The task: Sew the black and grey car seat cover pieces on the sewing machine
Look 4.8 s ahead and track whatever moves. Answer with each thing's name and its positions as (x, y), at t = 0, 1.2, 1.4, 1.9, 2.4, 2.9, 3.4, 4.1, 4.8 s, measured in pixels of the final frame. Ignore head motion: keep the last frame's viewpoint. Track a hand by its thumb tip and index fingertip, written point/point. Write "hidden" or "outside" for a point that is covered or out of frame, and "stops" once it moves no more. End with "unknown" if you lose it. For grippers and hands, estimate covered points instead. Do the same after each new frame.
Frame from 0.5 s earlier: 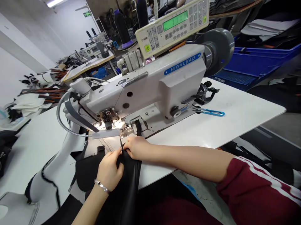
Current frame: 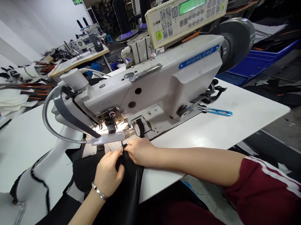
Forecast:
black and grey car seat cover: (103, 194) (87, 198) (87, 196) (78, 190) (64, 183) (57, 192) (63, 196) (65, 174) (58, 170)
left hand: (118, 162)/(123, 153) (120, 157)/(122, 149) (121, 156)/(124, 148) (119, 152)/(123, 147) (116, 147)/(121, 146) (116, 146)/(116, 145) (117, 143)/(115, 146) (119, 147)/(122, 145) (116, 146)/(120, 142)
right hand: (130, 154)/(130, 154) (130, 148)/(127, 149) (131, 149)/(129, 149) (131, 149)/(129, 147) (127, 146)/(126, 143) (124, 146)/(124, 145) (124, 149)/(125, 146) (122, 154)/(123, 150) (122, 157)/(121, 152)

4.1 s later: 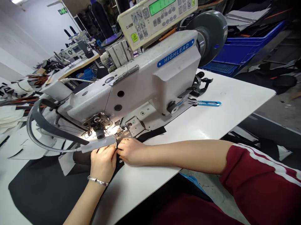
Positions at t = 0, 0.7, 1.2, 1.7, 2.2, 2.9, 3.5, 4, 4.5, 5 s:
black and grey car seat cover: (61, 184) (54, 181) (54, 173) (52, 176) (57, 163) (60, 174) (53, 173) (55, 175) (52, 172) (52, 168)
left hand: (115, 150)/(117, 148) (111, 149)/(116, 146) (110, 148)/(115, 145) (108, 149)/(111, 146) (108, 146)/(110, 145) (115, 149)/(118, 147) (112, 149)/(115, 148) (110, 154)/(116, 147) (109, 148)/(115, 141) (107, 145)/(112, 145)
right hand: (118, 157)/(120, 153) (119, 160)/(117, 155) (117, 162)/(114, 155) (117, 163)/(112, 155) (110, 171)/(108, 155) (122, 166)/(122, 167) (121, 155)/(119, 152) (120, 155)/(117, 151) (118, 154)/(116, 148) (118, 152)/(114, 146)

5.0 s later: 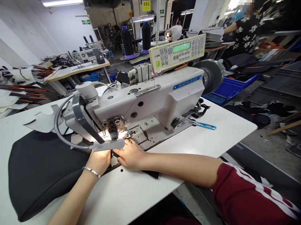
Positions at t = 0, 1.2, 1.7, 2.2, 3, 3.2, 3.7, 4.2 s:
black and grey car seat cover: (49, 162) hidden hidden outside outside outside outside outside

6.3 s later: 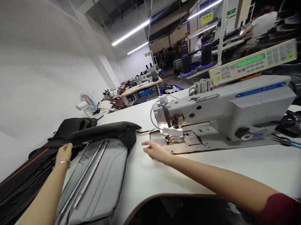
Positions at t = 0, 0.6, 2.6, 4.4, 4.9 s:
black and grey car seat cover: (96, 166) (99, 165) (111, 149) (109, 152) (109, 152)
left hand: (78, 138)/(76, 142) (117, 205)/(118, 180) (129, 157)/(132, 147) unknown
right hand: (144, 147)/(142, 143) (119, 160)/(118, 154) (120, 197)/(117, 190) (142, 214)/(125, 212) (144, 207)/(123, 209)

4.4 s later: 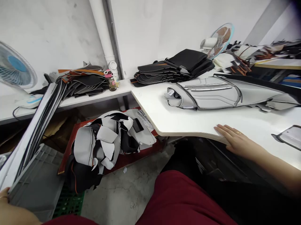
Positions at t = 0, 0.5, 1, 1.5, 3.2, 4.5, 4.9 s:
black and grey car seat cover: (226, 94) (226, 94) (226, 94) (226, 94) (226, 94) (226, 82) (226, 84)
long grey fabric strip: hidden hidden (142, 73) (289, 170) (271, 152) (267, 146) (280, 143)
right hand: (230, 142)/(216, 128) (236, 141)/(218, 126) (237, 142)/(227, 129) (280, 147)/(271, 139) (266, 138)/(252, 125) (295, 139)/(287, 138) (300, 143)/(290, 134)

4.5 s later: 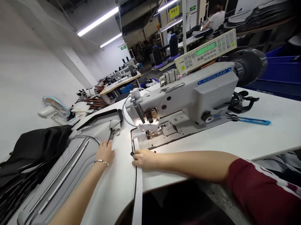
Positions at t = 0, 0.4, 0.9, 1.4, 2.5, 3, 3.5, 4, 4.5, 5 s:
black and grey car seat cover: (75, 162) (82, 155) (89, 157) (93, 148) (101, 139) (88, 158) (95, 159) (95, 154) (100, 157) (104, 154)
long grey fabric strip: (138, 187) (138, 174) (120, 174) (118, 160) (119, 152) (104, 186) (109, 183) (106, 171) (141, 191) (141, 176)
left hand: (111, 149)/(110, 140) (104, 145)/(109, 140) (111, 146)/(115, 141) (111, 149)/(118, 142) (121, 146)/(122, 144) (122, 141)/(124, 138) (126, 138)/(129, 136) (126, 141)/(128, 140) (133, 135)/(134, 136) (131, 140)/(135, 139)
right hand: (138, 162)/(137, 163) (140, 160)/(134, 158) (123, 154)/(118, 149) (124, 144)/(122, 142) (126, 129)/(119, 134) (127, 148)/(126, 142) (130, 150)/(127, 146) (132, 144)/(132, 141) (137, 186)/(131, 184) (146, 159)/(144, 159)

